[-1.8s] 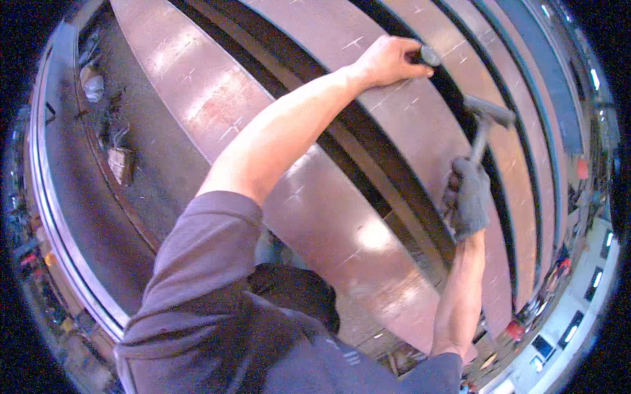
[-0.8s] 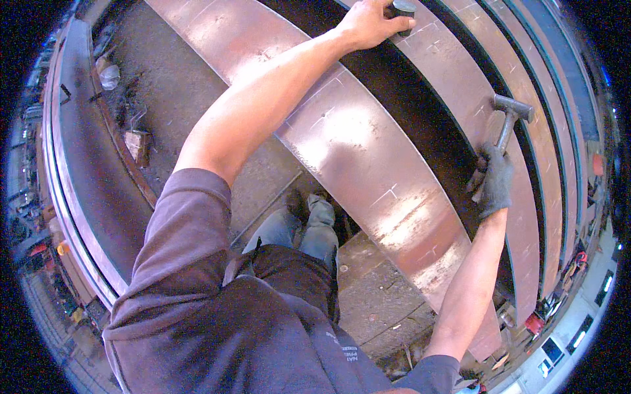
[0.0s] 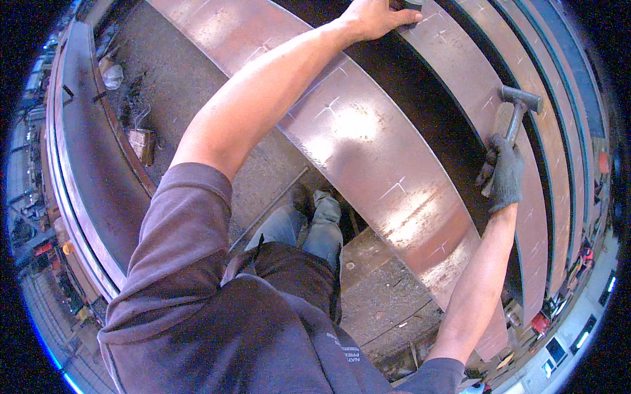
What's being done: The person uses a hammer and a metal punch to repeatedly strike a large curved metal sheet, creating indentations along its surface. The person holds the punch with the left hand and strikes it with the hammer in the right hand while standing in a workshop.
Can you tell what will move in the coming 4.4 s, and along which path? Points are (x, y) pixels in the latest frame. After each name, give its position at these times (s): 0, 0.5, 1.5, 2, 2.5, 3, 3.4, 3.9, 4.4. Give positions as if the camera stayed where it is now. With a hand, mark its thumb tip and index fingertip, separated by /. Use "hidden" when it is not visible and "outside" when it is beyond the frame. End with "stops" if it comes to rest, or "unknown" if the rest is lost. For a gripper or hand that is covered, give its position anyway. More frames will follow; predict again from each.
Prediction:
steel hammer: (516, 120) (509, 103) (491, 68) (494, 73) (495, 73) (495, 74) (482, 53) outside (480, 47)
cylindrical metal punch: (411, 9) (415, 16) outside outside outside outside outside outside outside
left hand: (415, 11)/(400, 6) (423, 33)/(409, 17) outside outside outside outside outside outside outside
right hand: (496, 131)/(494, 140) (587, 73)/(583, 83) (468, 80)/(467, 90) (473, 85)/(472, 97) (477, 87)/(475, 98) (477, 89)/(475, 99) (459, 65)/(459, 77) (442, 29)/(446, 39) (462, 61)/(458, 72)

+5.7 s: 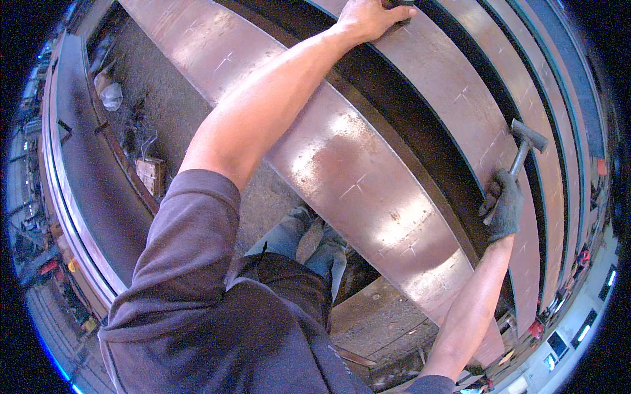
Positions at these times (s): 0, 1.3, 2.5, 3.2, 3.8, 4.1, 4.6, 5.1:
steel hammer: (521, 156) (465, 52) (476, 73) (475, 76) (477, 73) (476, 73) (475, 74) outside
cylindrical metal punch: (403, 9) (406, 11) outside (351, 7) outside outside outside (354, 5)
left hand: (413, 10)/(400, 1) (414, 22)/(403, 10) (360, 1)/outside (361, 4)/outside outside/(345, 1) (361, 2)/outside (363, 7)/outside (369, 20)/(360, 5)
right hand: (502, 167)/(499, 175) (448, 91)/(453, 102) (457, 95)/(456, 106) (454, 96)/(455, 107) (456, 95)/(456, 107) (455, 94)/(456, 106) (454, 94)/(455, 105) (455, 57)/(456, 60)

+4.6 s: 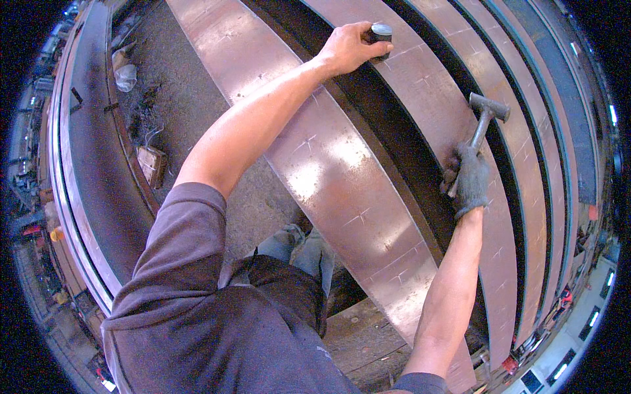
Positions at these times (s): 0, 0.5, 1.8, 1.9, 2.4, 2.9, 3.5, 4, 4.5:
steel hammer: (482, 126) (484, 62) (476, 116) (478, 118) (480, 123) (479, 122) (496, 79) (479, 99) (468, 105)
cylindrical metal punch: (380, 38) (385, 45) (410, 16) (420, 19) (429, 33) (428, 35) (435, 41) (439, 45) hidden
left hand: (393, 49)/(376, 37) (396, 63)/(390, 46) (413, 18)/(409, 25) (427, 19)/(421, 25) (436, 36)/(426, 35) (437, 38)/(427, 31) (438, 53)/(436, 43) (439, 50)/(428, 43) outside
right hand: (459, 142)/(459, 152) (469, 116)/(468, 117) (453, 140)/(453, 148) (456, 144)/(455, 151) (460, 147)/(456, 158) (459, 147)/(457, 155) (477, 116)/(472, 125) (455, 122)/(455, 130) (443, 121)/(444, 133)

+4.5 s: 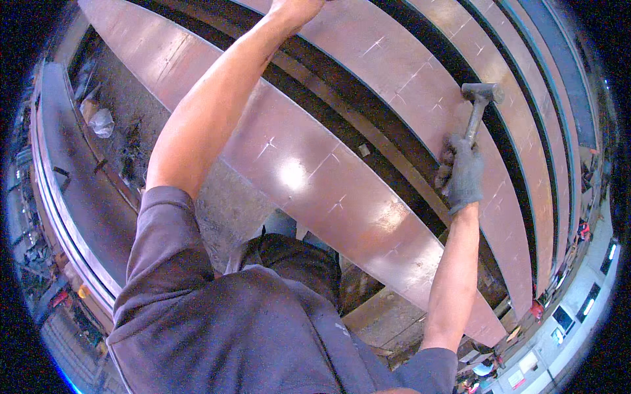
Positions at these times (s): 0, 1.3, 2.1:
left hand: outside (385, 19)/(372, 9) (384, 23)/(375, 13)

